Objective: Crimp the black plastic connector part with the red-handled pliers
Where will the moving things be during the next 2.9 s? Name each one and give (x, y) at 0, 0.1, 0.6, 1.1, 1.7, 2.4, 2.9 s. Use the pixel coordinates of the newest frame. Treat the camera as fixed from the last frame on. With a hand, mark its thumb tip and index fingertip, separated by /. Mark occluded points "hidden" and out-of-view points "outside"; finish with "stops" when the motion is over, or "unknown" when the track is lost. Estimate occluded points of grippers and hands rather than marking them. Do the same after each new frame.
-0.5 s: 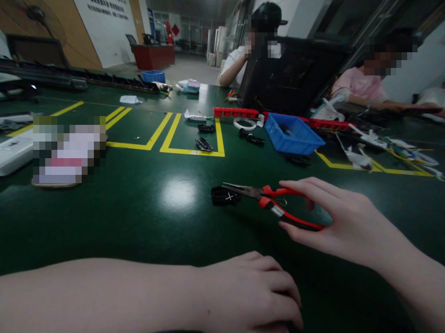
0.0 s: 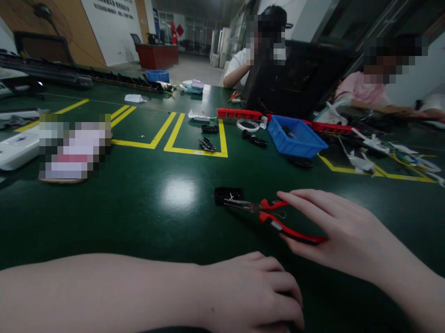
red-handled needle-nose pliers: (265, 212) (262, 212) (270, 198) (287, 190) (321, 160) (246, 183) (254, 197)
black bundled cable: (229, 196) (229, 196) (237, 196) (256, 185) (293, 156) stops
black bundled cable with connectors: (207, 145) (207, 145) (207, 145) (207, 145) (207, 145) (212, 159) (216, 186)
left hand: outside/(298, 326) outside/(298, 327) outside/(300, 328) outside/(301, 330) (247, 204)/(260, 206) (208, 162)/(214, 159) (211, 188)/(222, 176)
right hand: (290, 226)/(278, 196) (287, 224)/(275, 196) (292, 212)/(284, 188) (305, 205)/(304, 181) (324, 172)/(338, 152) (256, 198)/(253, 174) (271, 209)/(256, 185)

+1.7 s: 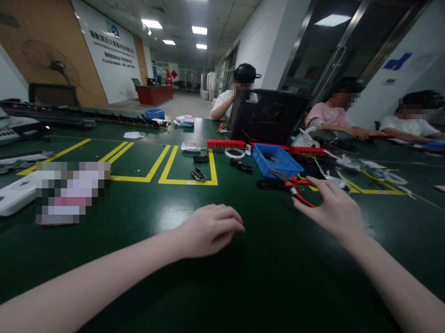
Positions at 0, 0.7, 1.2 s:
red-handled needle-nose pliers: (292, 185) (232, 209) (240, 223)
black bundled cable with connectors: (199, 175) (201, 188) (205, 215)
left hand: (231, 232)/(242, 233) (197, 192)/(203, 188) (200, 218)/(209, 205)
right hand: (296, 196)/(304, 177) (242, 224)/(238, 200) (257, 234)/(241, 211)

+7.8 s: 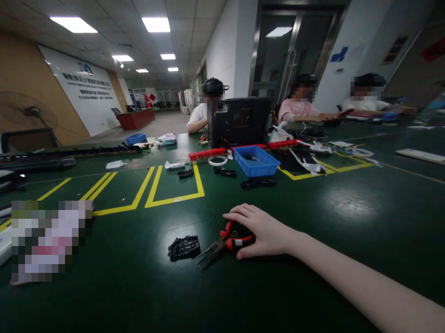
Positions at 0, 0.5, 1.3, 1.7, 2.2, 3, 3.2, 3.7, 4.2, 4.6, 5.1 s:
black bundled cable with connectors: (184, 248) (184, 248) (188, 254) (188, 250) (189, 251) (188, 246) (189, 245) (193, 247) stops
right hand: (239, 260)/(225, 218) (238, 247)/(231, 220) (229, 246)/(228, 221) (229, 249)/(228, 224) (229, 253)/(229, 228) (227, 254)/(229, 230) (226, 254)/(232, 232) (230, 251)/(232, 227) stops

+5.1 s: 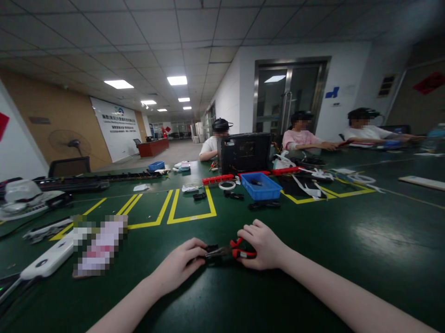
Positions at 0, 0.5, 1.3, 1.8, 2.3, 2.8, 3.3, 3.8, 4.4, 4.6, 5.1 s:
left hand: (203, 260)/(210, 260) (202, 261)/(211, 251) (201, 261)/(213, 253) (200, 259)/(210, 252) (200, 259)/(208, 254) (200, 261)/(208, 252) (201, 261)/(207, 257) (204, 263)/(207, 262) stops

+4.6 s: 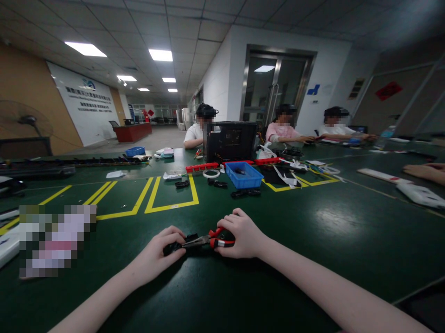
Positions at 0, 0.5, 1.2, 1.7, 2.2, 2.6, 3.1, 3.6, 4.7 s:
left hand: (184, 249)/(186, 250) (182, 250)/(186, 250) (183, 247)/(185, 250) (183, 253)/(185, 249) (183, 250)/(190, 240) (182, 249)/(189, 236) (182, 252)/(190, 235) (184, 253)/(190, 237) (186, 254)/(189, 247)

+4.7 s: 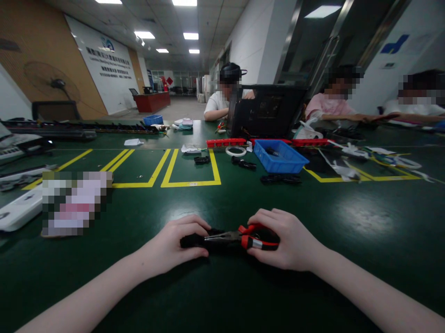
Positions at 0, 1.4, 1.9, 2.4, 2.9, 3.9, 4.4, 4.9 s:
red-handled needle-nose pliers: (245, 237) (239, 240) (240, 239) (241, 239) (243, 240) (248, 222) (244, 222) (251, 222)
black bundled cable with connectors: (202, 240) (205, 242) (209, 239) (210, 239) (213, 239) (211, 244) (209, 241) (203, 225)
left hand: (207, 250)/(211, 241) (206, 253)/(209, 247) (208, 239)/(211, 247) (208, 234)/(210, 246) (209, 240)/(211, 249) (204, 252)/(210, 252) (205, 249)/(211, 244) (200, 227)/(205, 224)
right hand: (250, 250)/(249, 229) (245, 254)/(242, 230) (247, 253)/(243, 229) (247, 254)/(244, 230) (250, 255)/(248, 231) (253, 234)/(251, 210) (246, 246)/(238, 236) (221, 264)/(210, 244)

